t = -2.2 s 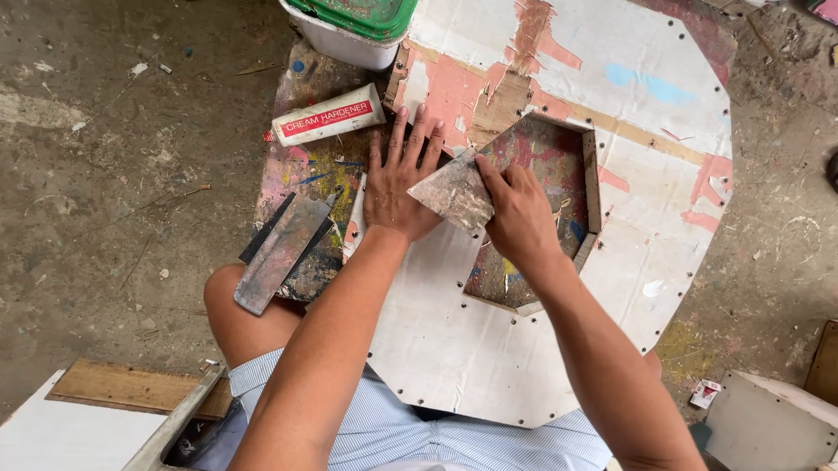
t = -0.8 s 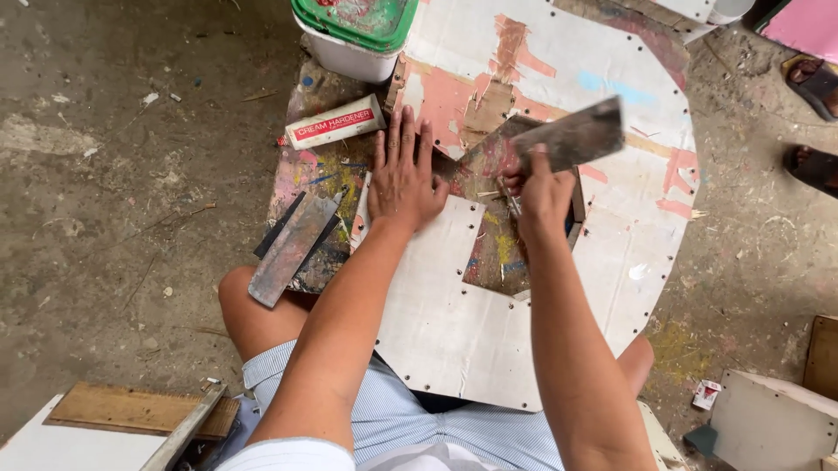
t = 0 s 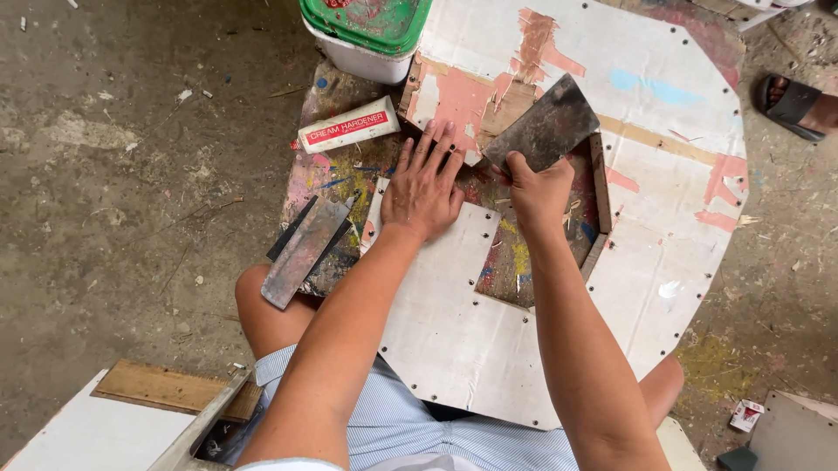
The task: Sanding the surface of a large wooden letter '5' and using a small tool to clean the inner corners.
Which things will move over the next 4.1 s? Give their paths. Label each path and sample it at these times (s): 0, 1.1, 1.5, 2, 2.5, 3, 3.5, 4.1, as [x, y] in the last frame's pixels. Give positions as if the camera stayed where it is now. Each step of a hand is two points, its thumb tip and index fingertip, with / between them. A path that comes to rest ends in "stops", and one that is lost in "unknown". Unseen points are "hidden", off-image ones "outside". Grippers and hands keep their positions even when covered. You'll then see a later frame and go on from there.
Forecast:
rectangular metal scraper blade: [542, 127] [539, 106] [645, 101] [636, 109] stops
left hand: [453, 188]/[462, 151] [454, 188]/[462, 154] [463, 190]/[485, 144] [455, 190]/[483, 146] [456, 188]/[470, 155] [458, 191]/[466, 163] stops
right hand: [512, 164]/[515, 162] [512, 137]/[515, 134] [635, 114]/[662, 113] [525, 214]/[514, 203] [509, 164]/[505, 159] [492, 150]/[489, 152] [479, 157]/[482, 155] [478, 157]/[490, 156]

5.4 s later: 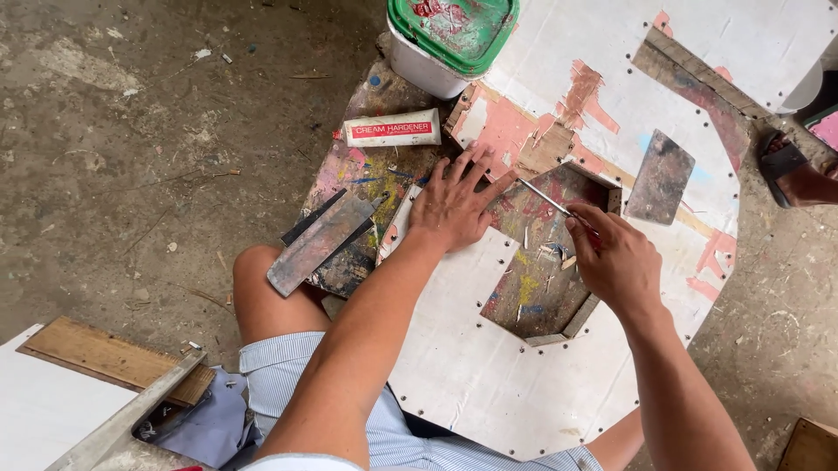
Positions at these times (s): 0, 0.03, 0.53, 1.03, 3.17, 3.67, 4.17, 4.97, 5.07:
red-handled screwdriver: [571, 215] [571, 214] [571, 181] [540, 176] [552, 157] [553, 154] [551, 157] [549, 168] [541, 176]
left hand: [479, 213]/[514, 173] [480, 212]/[514, 173] [488, 213]/[514, 173] [488, 213]/[511, 174] [495, 212]/[513, 171] [496, 213]/[513, 173] [497, 210]/[514, 170] [482, 213]/[509, 177] [482, 213]/[508, 176]
right hand: [566, 217]/[567, 210] [567, 216]/[567, 210] [568, 187]/[575, 175] [540, 168]/[555, 162] [547, 132]/[565, 144] [561, 140]/[555, 134] [554, 144]/[553, 141] [556, 170]/[551, 147] [552, 163]/[557, 153]

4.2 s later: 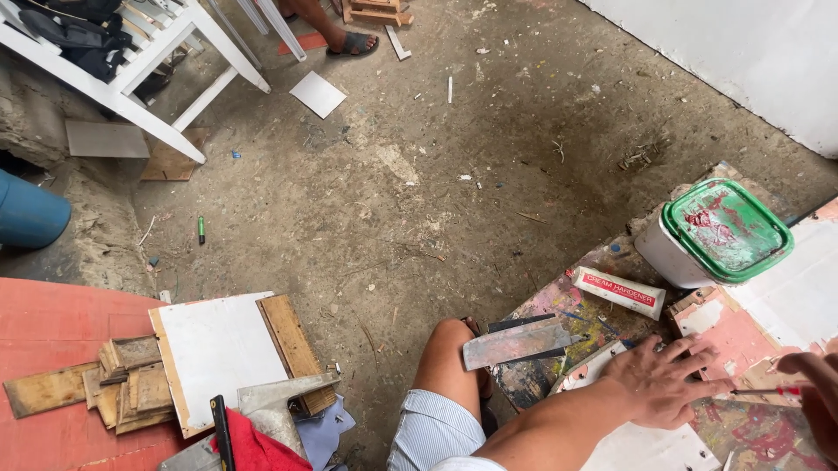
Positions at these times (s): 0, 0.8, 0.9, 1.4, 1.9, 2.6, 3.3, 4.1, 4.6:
red-handled screwdriver: [786, 391] [790, 395] [777, 397] [769, 400] [786, 391] hidden hidden hidden hidden
left hand: [695, 411]/[730, 382] [679, 404]/[724, 384] [679, 404]/[723, 383] [682, 402]/[723, 380] [683, 402]/[727, 380] [690, 404]/[718, 384] [687, 399]/[706, 382] [686, 400]/[725, 380] [687, 401]/[725, 379]
right hand: [792, 380]/[792, 376] [802, 401]/[799, 378] [798, 393]/[805, 386] [791, 393]/[796, 374] [790, 394]/[794, 372] [792, 409]/[783, 391] [775, 390]/[767, 381] [791, 407]/[775, 388] [778, 401]/[770, 396]

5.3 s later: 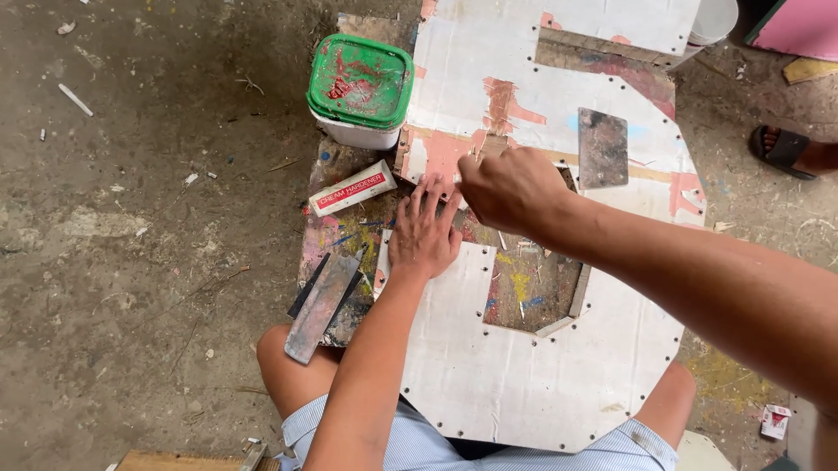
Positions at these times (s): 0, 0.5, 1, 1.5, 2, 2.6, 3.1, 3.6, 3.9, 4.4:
left hand: [451, 230]/[460, 192] [452, 228]/[462, 190] [451, 229]/[460, 194] [456, 225]/[441, 218] [455, 231]/[442, 217] [445, 227]/[453, 189] stops
right hand: [475, 189]/[486, 188] [481, 185]/[496, 182] [484, 196]/[492, 191] [462, 180]/[468, 187] [465, 184]/[472, 196] [470, 189]/[468, 168] [483, 184]/[496, 193] [473, 183]/[488, 183] [486, 208]/[492, 216] [489, 205]/[484, 198]

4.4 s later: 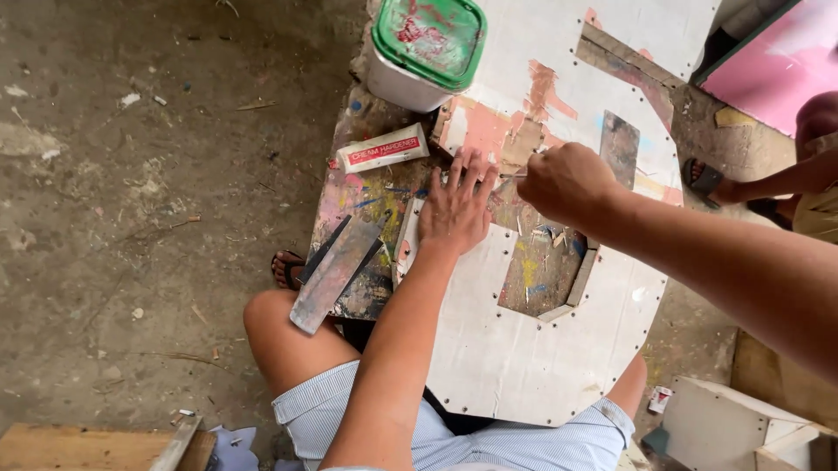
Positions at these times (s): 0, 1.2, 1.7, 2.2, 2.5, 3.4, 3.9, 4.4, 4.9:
red-handled screwdriver: [519, 175] [520, 174] [536, 173] [540, 172] [514, 173] [538, 173] [526, 176] [521, 175] [529, 173]
right hand: [546, 193]/[534, 184] [538, 188]/[535, 179] [537, 181]/[532, 168] [549, 171]/[544, 170] [551, 185]/[546, 179] [542, 170]/[538, 169] [537, 180]/[533, 180] [555, 184]/[541, 181] [544, 179]/[534, 170]

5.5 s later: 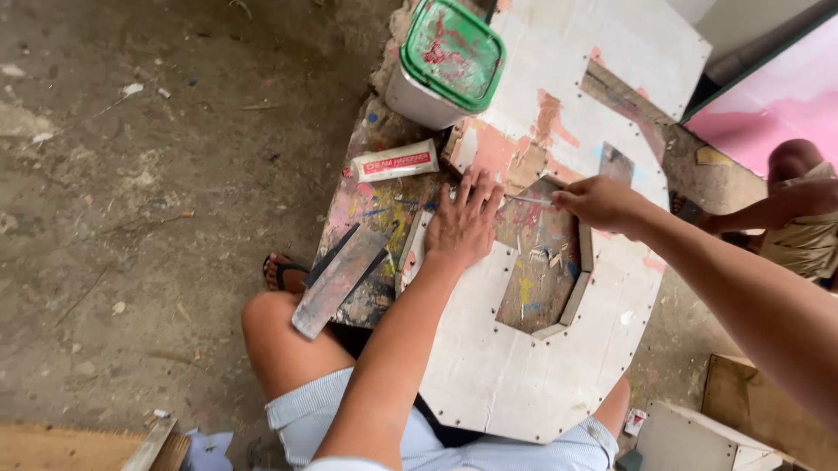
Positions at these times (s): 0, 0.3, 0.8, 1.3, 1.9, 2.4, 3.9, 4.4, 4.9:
red-handled screwdriver: [549, 204] [520, 193] [531, 192] [527, 191] [534, 194] [525, 197] [536, 196] [522, 189] [512, 187]
right hand: [553, 196]/[559, 202] [550, 199]/[548, 199] [540, 192]/[536, 192] [557, 197]/[536, 191] [539, 199]/[535, 189] [550, 208]/[527, 188] [537, 196]/[535, 196] [558, 194]/[546, 197] [548, 197]/[554, 199]

